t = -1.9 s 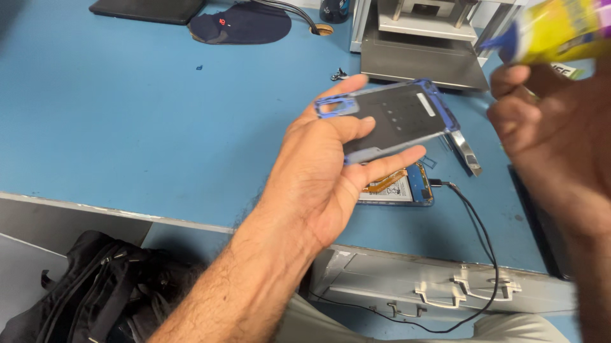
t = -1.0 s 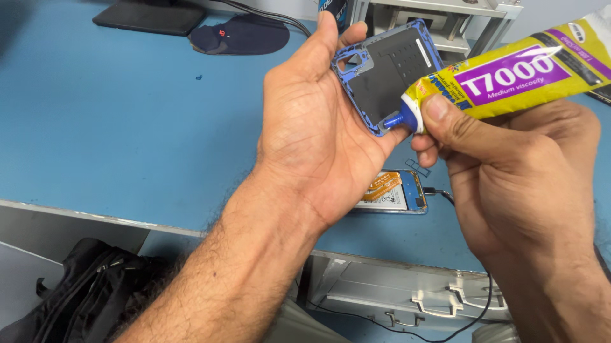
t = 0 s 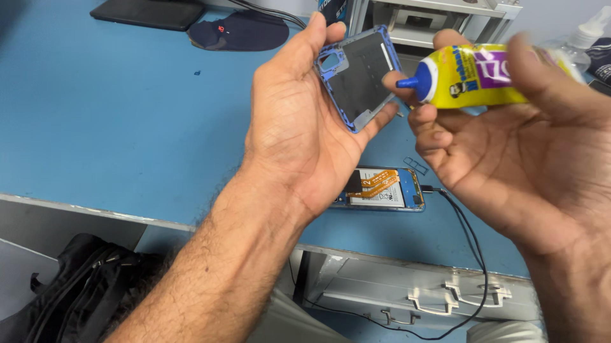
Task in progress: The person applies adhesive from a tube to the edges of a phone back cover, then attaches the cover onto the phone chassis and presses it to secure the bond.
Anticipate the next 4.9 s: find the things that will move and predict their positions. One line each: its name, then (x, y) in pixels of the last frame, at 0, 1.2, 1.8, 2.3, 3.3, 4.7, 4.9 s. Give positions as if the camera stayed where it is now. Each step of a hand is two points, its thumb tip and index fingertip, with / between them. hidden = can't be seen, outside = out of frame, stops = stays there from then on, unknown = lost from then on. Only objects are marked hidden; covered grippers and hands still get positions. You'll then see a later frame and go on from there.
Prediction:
blue and black phone back cover: (361, 76) (374, 53) (387, 49) (392, 52) (379, 56) (377, 62) (378, 62)
yellow T7000 adhesive tube: (492, 74) (471, 100) (493, 85) (484, 86) (476, 70) (481, 80) (491, 71)
left hand: (307, 16)/(340, 29) outside/(367, 39) (339, 8)/(397, 42) outside/(412, 39) (321, 16)/(393, 27) (316, 12)/(397, 32) (317, 20)/(386, 43)
right hand: (512, 48)/(442, 39) (410, 122)/(414, 96) (425, 100)/(425, 91) (424, 104)/(425, 98) (392, 118)/(402, 81) (412, 131)/(422, 101) (419, 113)/(431, 88)

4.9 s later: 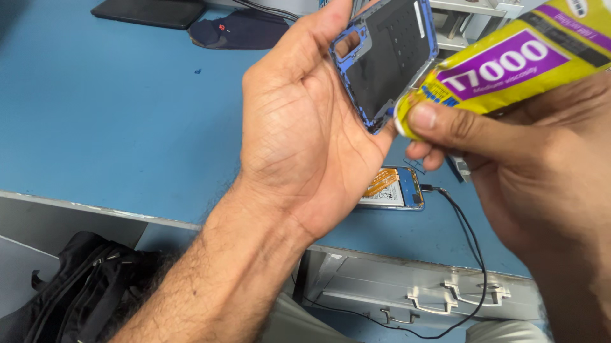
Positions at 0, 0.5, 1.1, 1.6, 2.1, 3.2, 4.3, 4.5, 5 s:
blue and black phone back cover: (386, 57) (392, 56) (400, 59) (402, 59) (400, 55) (410, 60) (410, 68) (412, 68) (414, 71)
yellow T7000 adhesive tube: (501, 67) (518, 56) (532, 50) (528, 50) (551, 28) (557, 32) (576, 26) (582, 24) (592, 22)
left hand: (324, 13)/(394, 37) (327, 14)/(389, 25) (331, 14)/(394, 32) (332, 18)/(395, 29) (328, 15)/(391, 28) (340, 3)/(404, 23) (332, 6)/(409, 10) (331, 7)/(408, 11) (328, 14)/(415, 15)
right hand: (427, 109)/(439, 84) (449, 88)/(451, 75) (467, 76)/(469, 67) (463, 85)/(467, 70) (480, 64)/(480, 54) (495, 56)/(497, 48) (525, 39)/(519, 42) (530, 29)/(523, 38) (538, 30)/(536, 33)

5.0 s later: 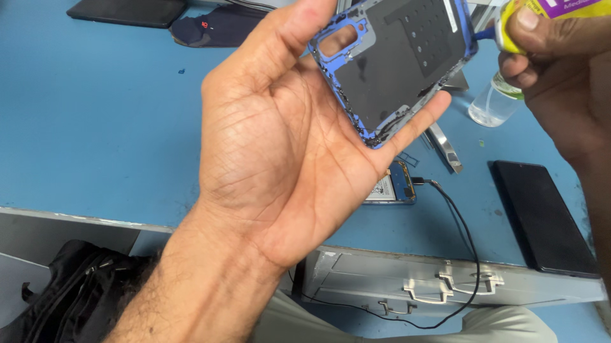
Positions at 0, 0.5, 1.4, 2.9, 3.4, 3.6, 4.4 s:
blue and black phone back cover: (393, 63) (393, 64) (399, 68) (438, 97) (422, 86) (416, 82) (423, 91)
yellow T7000 adhesive tube: (571, 6) (574, 11) (584, 9) (583, 2) outside (596, 22) (556, 14)
left hand: (301, 6)/(392, 5) (296, 8)/(398, 9) (301, 10)/(402, 6) (359, 26)/(444, 42) (323, 32)/(425, 42) (314, 36)/(414, 37) (327, 21)/(421, 39)
right hand: (519, 15)/(517, 19) (524, 25)/(523, 29) (539, 21)/(532, 35) (552, 6)/(541, 25) (579, 26)/(557, 66) (559, 37)/(547, 80) (549, 9)/(537, 27)

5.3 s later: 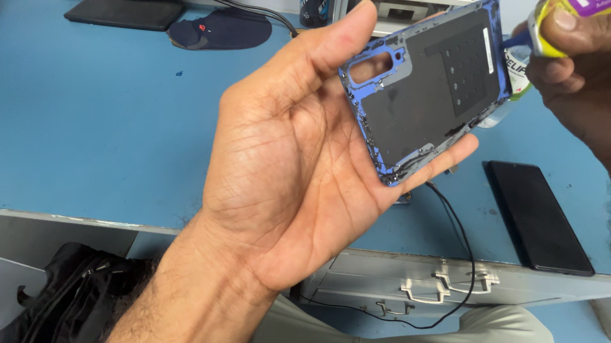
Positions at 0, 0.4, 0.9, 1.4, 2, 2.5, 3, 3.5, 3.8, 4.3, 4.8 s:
blue and black phone back cover: (428, 91) (431, 94) (431, 97) (429, 110) (426, 115) (425, 114) (415, 113) (411, 116) (403, 111) (389, 113) (392, 115)
yellow T7000 adhesive tube: (582, 10) (582, 7) (579, 10) (553, 14) (549, 17) (558, 11) (530, 14) (514, 17) (505, 12) (471, 18) (472, 18)
left hand: (339, 13)/(425, 29) (343, 13)/(433, 33) (347, 12)/(442, 41) (343, 35)/(435, 64) (348, 36)/(431, 54) (345, 39)/(429, 54) (343, 42)/(428, 55) (345, 36)/(430, 63) (328, 38)/(419, 63) (319, 41)/(390, 82) (323, 44)/(389, 85)
right hand: (553, 16)/(545, 28) (544, 14)/(529, 24) (543, 16)/(532, 25) (530, 10)/(535, 28) (496, 33)/(493, 37) (509, 29)/(504, 37) (452, 43)/(453, 31) (445, 47)/(448, 34) (434, 44)/(436, 30) (392, 58)/(400, 42) (391, 57)/(398, 45)

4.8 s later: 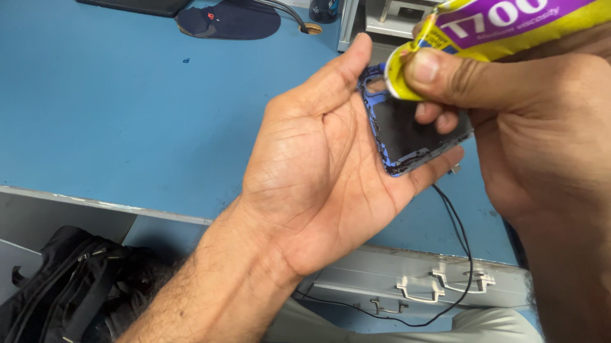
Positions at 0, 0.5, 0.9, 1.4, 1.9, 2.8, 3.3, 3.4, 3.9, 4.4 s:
blue and black phone back cover: (418, 112) (412, 115) (411, 116) (409, 116) (400, 109) (401, 98) (400, 113) stops
yellow T7000 adhesive tube: (506, 21) (491, 26) (492, 32) (490, 33) (496, 63) (553, 24) (468, 24) (462, 26) (461, 25) (471, 21)
left hand: (353, 38)/(420, 82) (351, 41)/(414, 80) (358, 44)/(428, 81) (358, 39)/(437, 77) (346, 51)/(435, 75) (330, 73)/(412, 65) (341, 64)/(411, 62) (344, 60)/(412, 55) (344, 61)/(407, 59) (346, 59)/(407, 60)
right hand: (420, 56)/(428, 44) (411, 64)/(420, 51) (417, 71)/(427, 52) (415, 77)/(425, 53) (422, 110)/(433, 85) (478, 58)/(473, 53) (391, 76)/(425, 29) (392, 74)/(425, 22) (394, 72)/(424, 19) (395, 67)/(427, 19)

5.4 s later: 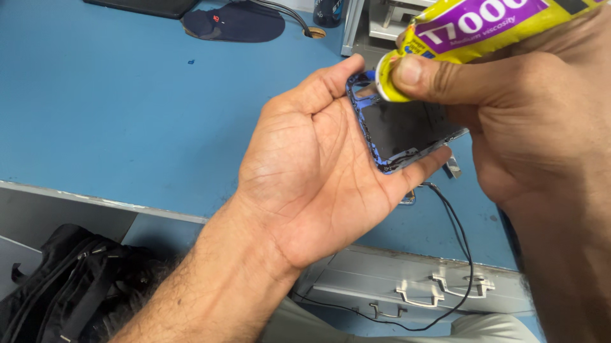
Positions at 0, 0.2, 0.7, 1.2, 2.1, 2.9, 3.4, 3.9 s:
blue and black phone back cover: (407, 114) (407, 114) (416, 112) (397, 113) (249, 101) (264, 105) stops
yellow T7000 adhesive tube: (479, 23) (460, 31) (516, 18) (583, 33) (511, 116) (272, 152) (293, 153) (350, 122)
small adhesive tube cap: hidden hidden hidden hidden (406, 109) (406, 109) (402, 111) (432, 37)
left hand: (349, 61)/(414, 61) (352, 59)/(417, 53) (350, 63)/(418, 69) (327, 82)/(396, 80) (199, 33)/(209, 76) (298, 130)/(299, 117) (319, 139)/(323, 124) (370, 93)/(377, 95)
right hand: (402, 67)/(432, 15) (392, 75)/(422, 24) (439, 59)/(458, 39) (492, 76)/(482, 48) (457, 123)/(462, 103) (439, 118)/(433, 111) (424, 128)/(416, 125) (437, 56)/(429, 49)

